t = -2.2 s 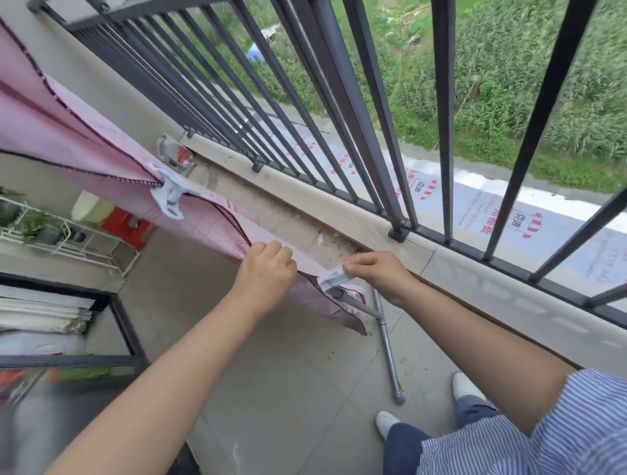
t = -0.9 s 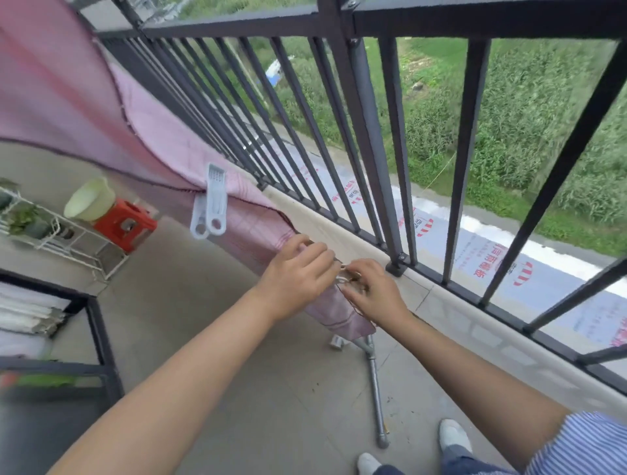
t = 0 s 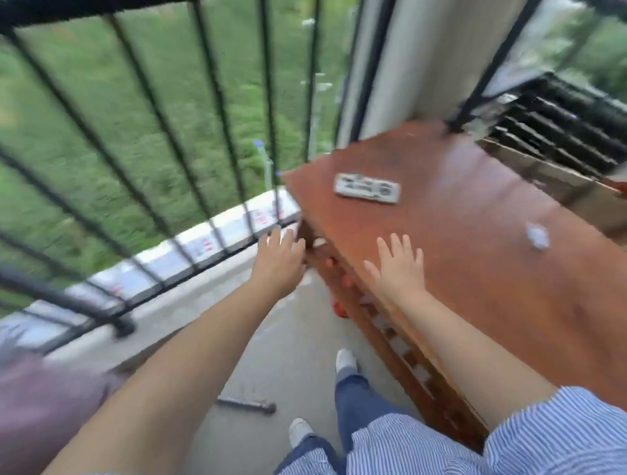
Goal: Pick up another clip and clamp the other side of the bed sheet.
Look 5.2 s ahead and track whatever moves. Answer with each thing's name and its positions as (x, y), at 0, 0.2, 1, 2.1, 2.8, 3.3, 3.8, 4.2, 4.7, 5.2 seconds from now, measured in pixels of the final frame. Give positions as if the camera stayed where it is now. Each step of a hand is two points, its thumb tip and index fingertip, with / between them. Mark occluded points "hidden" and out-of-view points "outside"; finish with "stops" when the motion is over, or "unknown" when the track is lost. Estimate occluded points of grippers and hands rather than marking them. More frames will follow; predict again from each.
pale gray plastic clip: (537, 235) (537, 235) (537, 235) (509, 277) outside hidden hidden hidden hidden hidden
left hand: (305, 261)/(298, 237) (439, 283)/(441, 256) (572, 305)/(590, 293) (519, 279)/(506, 255) outside unknown
right hand: (368, 259)/(380, 236) (517, 315)/(542, 302) outside (573, 297)/(572, 280) outside unknown

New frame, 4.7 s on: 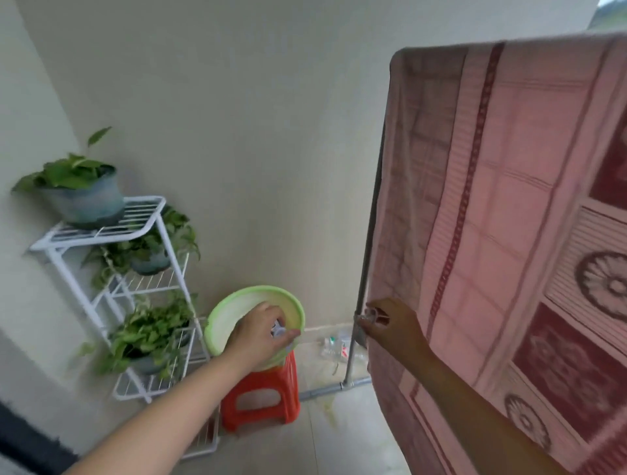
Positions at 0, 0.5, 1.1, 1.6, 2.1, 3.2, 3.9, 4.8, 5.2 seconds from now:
pink patterned bed sheet: (509, 245) (509, 245) (408, 136) (402, 113) (422, 134) (418, 151) (412, 151) (405, 142) (401, 150)
pale gray plastic clip: (369, 316) hidden hidden hidden hidden (387, 161) (376, 127) (366, 135) (366, 133)
pale gray plastic clip: (278, 329) (307, 201) hidden hidden (366, 153) hidden hidden (350, 165) (337, 176)
left hand: (305, 331)/(288, 332) (316, 210)/(319, 207) (399, 71)/(381, 86) (391, 58)/(381, 66) (389, 139)/(402, 141) (379, 153)/(384, 152) (382, 153)/(371, 151) (375, 150)/(366, 151) (358, 164)/(351, 164)
right hand: (358, 321)/(366, 307) (362, 203)/(367, 197) (412, 47)/(424, 48) (402, 33)/(404, 40) (377, 147)/(369, 130) (382, 156)/(384, 154) (375, 129)/(373, 120) (367, 131)/(366, 129) (374, 133)/(366, 129)

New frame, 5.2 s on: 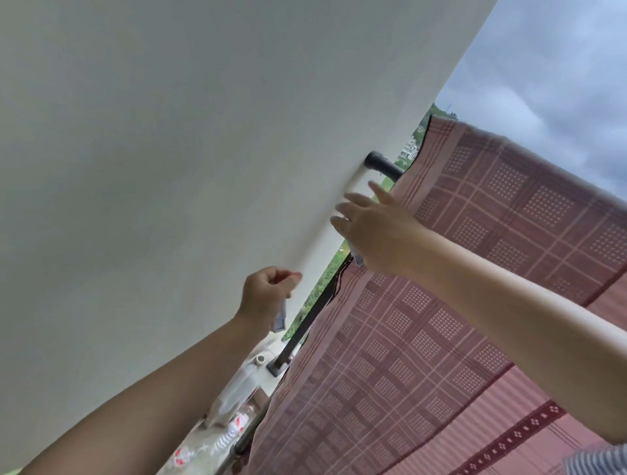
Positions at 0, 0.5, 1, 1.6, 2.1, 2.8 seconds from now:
pink patterned bed sheet: (460, 323) (410, 324) (383, 344) (367, 381) (365, 378) (376, 369)
pale gray plastic clip: (279, 316) (235, 350) (233, 376) (230, 377) (257, 374) (270, 370)
left hand: (300, 274)/(297, 280) (222, 334)/(226, 333) (223, 364)/(224, 355) (216, 389)/(215, 372) (245, 385)/(241, 371) (258, 388)/(253, 355)
right hand: (364, 244)/(331, 218) (295, 343)/(295, 337) (301, 333)/(297, 333) (294, 343)/(300, 349) (287, 344)/(291, 353) (287, 350)/(279, 352)

